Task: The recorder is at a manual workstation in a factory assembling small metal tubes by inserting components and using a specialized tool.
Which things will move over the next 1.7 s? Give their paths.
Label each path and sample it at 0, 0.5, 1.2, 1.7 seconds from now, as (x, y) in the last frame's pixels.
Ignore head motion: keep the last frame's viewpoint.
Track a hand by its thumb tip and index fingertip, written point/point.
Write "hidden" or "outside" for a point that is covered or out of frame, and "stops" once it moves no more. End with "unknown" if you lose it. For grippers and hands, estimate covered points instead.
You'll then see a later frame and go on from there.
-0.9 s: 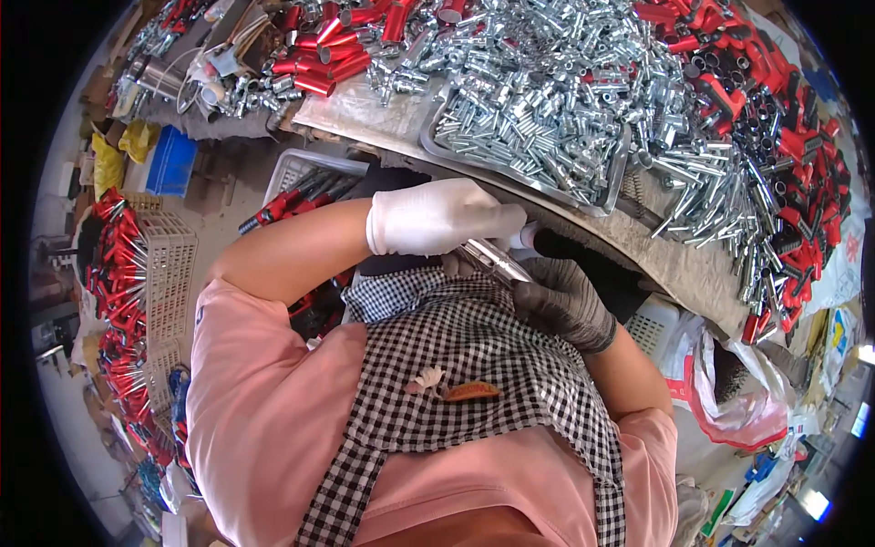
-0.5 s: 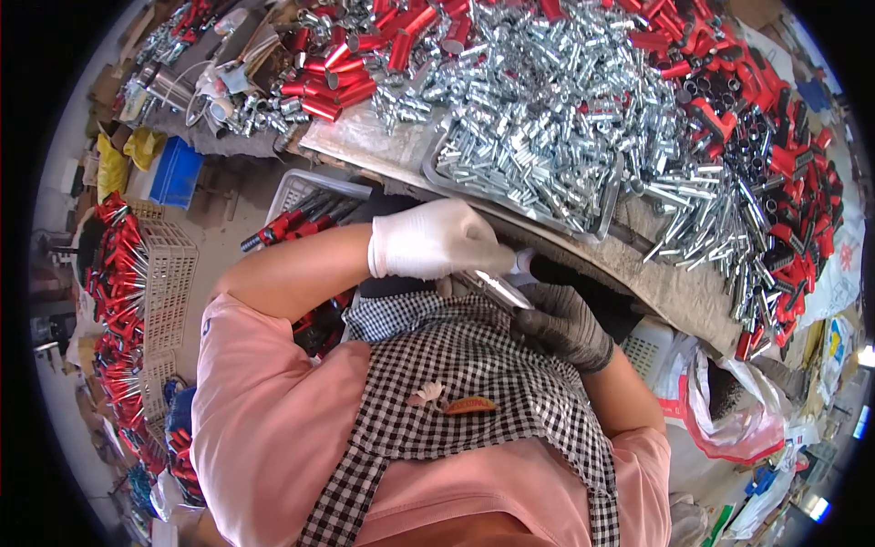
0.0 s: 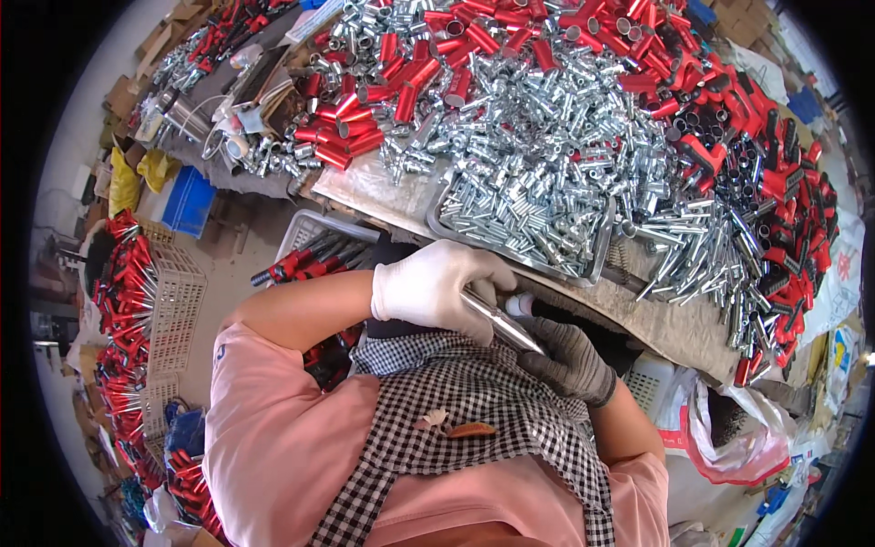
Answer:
shiny steel tube: (503, 324) (527, 287) (526, 318) (480, 358)
red metal sleeve cap: hidden (460, 58) (517, 257) (505, 301)
left hand: (476, 340)/(502, 286) (479, 85)/(450, 67) (509, 244)/(526, 232) (528, 292)/(532, 301)
right hand: (520, 361)/(509, 321) (547, 338)/(523, 308) (540, 340)/(505, 314) (608, 280)/(629, 264)

